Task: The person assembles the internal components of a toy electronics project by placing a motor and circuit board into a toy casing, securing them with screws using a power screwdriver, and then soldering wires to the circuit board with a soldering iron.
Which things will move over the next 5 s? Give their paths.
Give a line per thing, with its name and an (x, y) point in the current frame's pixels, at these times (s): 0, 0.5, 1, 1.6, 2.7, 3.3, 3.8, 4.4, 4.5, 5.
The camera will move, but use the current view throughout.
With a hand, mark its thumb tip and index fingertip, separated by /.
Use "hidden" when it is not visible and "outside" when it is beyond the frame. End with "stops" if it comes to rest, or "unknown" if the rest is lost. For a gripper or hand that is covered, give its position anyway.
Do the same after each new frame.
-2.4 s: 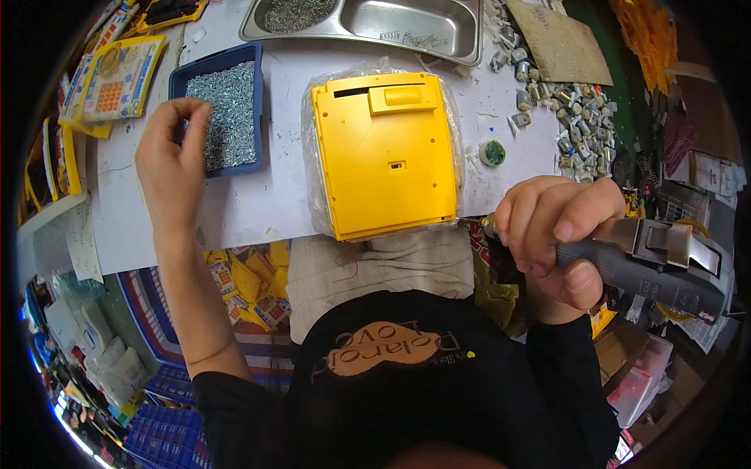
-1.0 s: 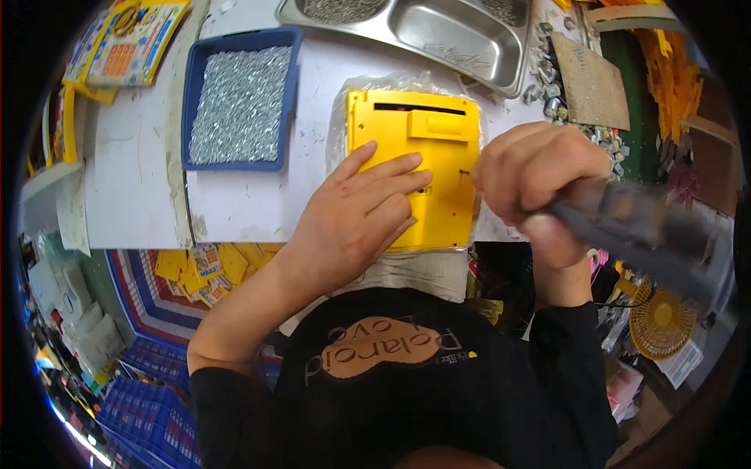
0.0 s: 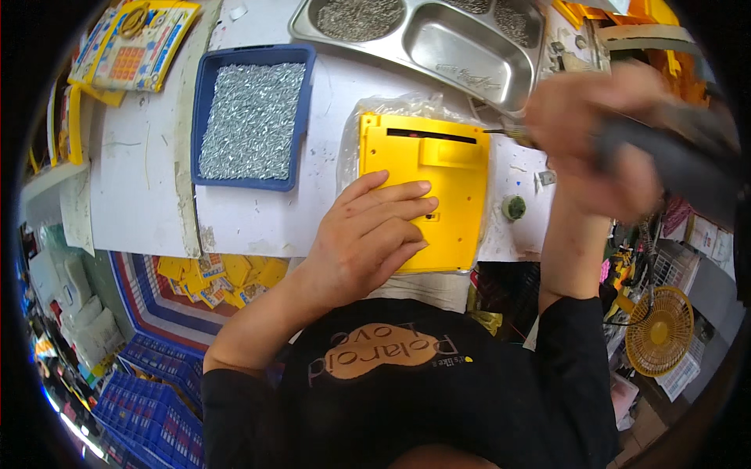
grey power screwdriver: (657, 152) (609, 329) (579, 331) (515, 59) (510, 328) (473, 375) (527, 356) (529, 418) (524, 420) (477, 394)
closed yellow toy casing: (425, 193) (422, 190) (422, 190) (419, 193) (405, 204) stops
left hand: (410, 244)/(410, 241) (401, 241)/(403, 243) (394, 234)/(389, 235) (399, 239)/(385, 245) (366, 216)/(367, 206) (259, 126)/(249, 123) (261, 113)/(245, 122) (371, 278)/(362, 266) (371, 281)/(361, 269) (350, 274)/(360, 211)
right hand: (633, 181)/(603, 113) (567, 420)/(567, 347) (556, 430)/(561, 348) (383, 86)/(398, 71) (505, 376)/(452, 268) (338, 328)/(357, 292) (525, 394)/(491, 309) (515, 463)/(505, 398) (510, 463)/(498, 395) (398, 389)/(395, 346)

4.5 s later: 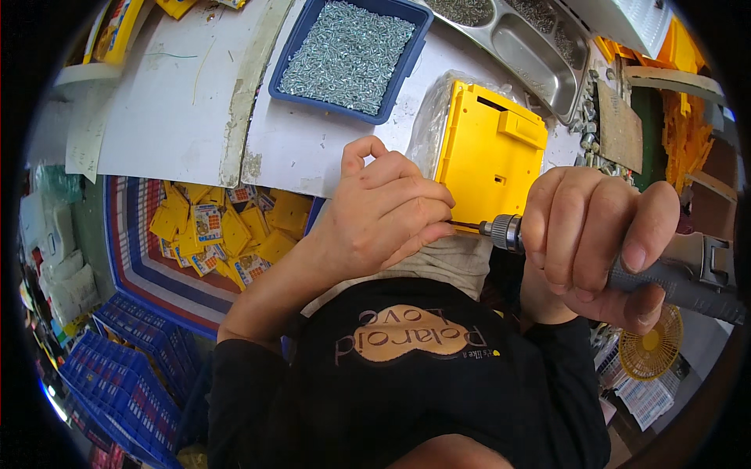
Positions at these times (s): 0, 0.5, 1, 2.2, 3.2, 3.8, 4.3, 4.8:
grey power screwdriver: (657, 276) (602, 290) (678, 239) (683, 198) (650, 267) (685, 279) (687, 199) hidden
closed yellow toy casing: (493, 161) (493, 161) (493, 161) (493, 162) (496, 166) (313, 245) hidden hidden
yellow toy casing with circuit board: outside outside outside outside outside outside outside (503, 193)
left hand: (439, 233)/(438, 216) (413, 226)/(458, 155) (433, 211)/(484, 174) (458, 222)/(487, 189) (454, 210)/(481, 179) (286, 200)/(277, 150) outside (409, 156)/(444, 137)
right hand: (647, 333)/(638, 262) (513, 312)/(521, 261) (647, 290)/(658, 214) (670, 198)/(660, 149) (603, 241)/(606, 214) (671, 284)/(669, 240) (675, 227)/(677, 161) (561, 153)/(524, 130)

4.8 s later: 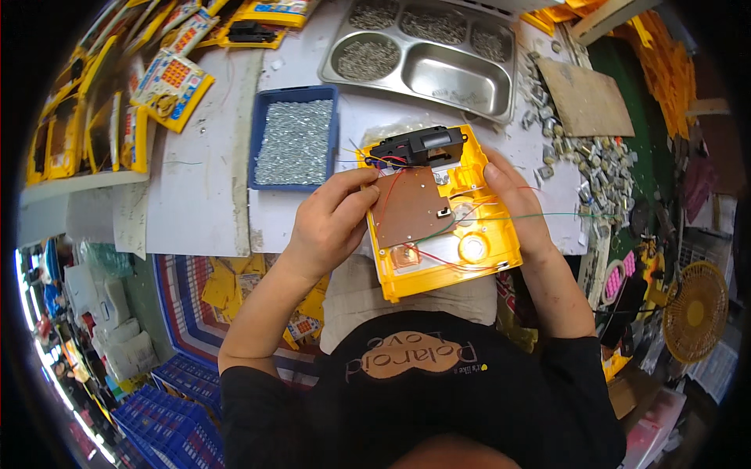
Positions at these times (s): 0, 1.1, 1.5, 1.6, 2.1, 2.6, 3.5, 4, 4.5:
yellow toy casing with circuit board: (437, 213) (426, 195) (425, 191) (430, 189) (431, 197) (431, 194) (427, 194) (437, 193) (437, 193)
left hand: (362, 206)/(375, 184) (424, 296)/(429, 286) (388, 303)/(386, 292) (388, 298)/(388, 283) (394, 276)/(393, 264) (394, 272)/(390, 261) (384, 274)/(384, 260) (377, 172)/(373, 161) (424, 77)/(422, 69)
right hand: (499, 153)/(463, 147) (470, 253)/(458, 235) (407, 266)/(399, 238) (405, 269)/(399, 234) outside outside (456, 246)/(455, 234) (506, 143)/(511, 139) (533, 196)/(541, 176)

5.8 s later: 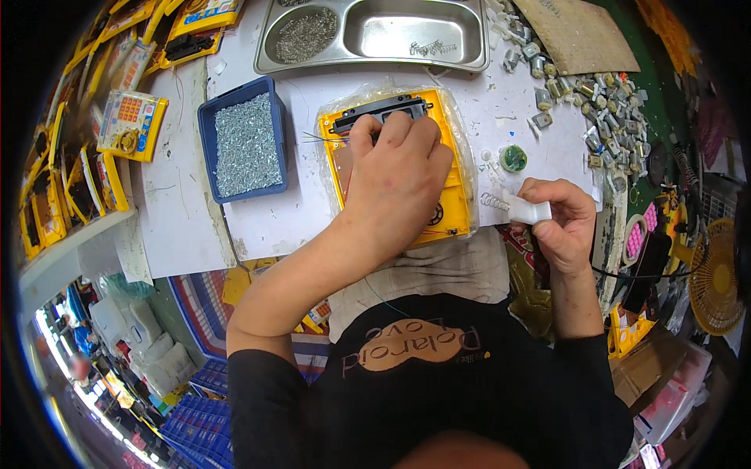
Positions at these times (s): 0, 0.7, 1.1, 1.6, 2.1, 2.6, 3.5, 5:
white plastic latch: (528, 211) (496, 191) (432, 184) (425, 183) (440, 183) stops
small metal coil spring: (495, 203) (463, 182) hidden hidden hidden hidden hidden hidden
small silver motor: hidden hidden hidden hidden hidden hidden (574, 114) (508, 187)
left hand: (433, 172)/(433, 164) (415, 177)/(415, 171) (399, 183)/(398, 170) (410, 212)/(420, 196) (409, 214)/(419, 196) (409, 213)/(417, 199) (535, 13)/(530, 8) (436, 227)/(431, 209)
right hand: (535, 237)/(524, 197) (501, 208)/(502, 178) (461, 189)/(448, 169) (450, 198)/(439, 177) (475, 193)/(467, 165) (535, 147)/(525, 116) (566, 133)/(568, 96) (501, 212)/(488, 166)

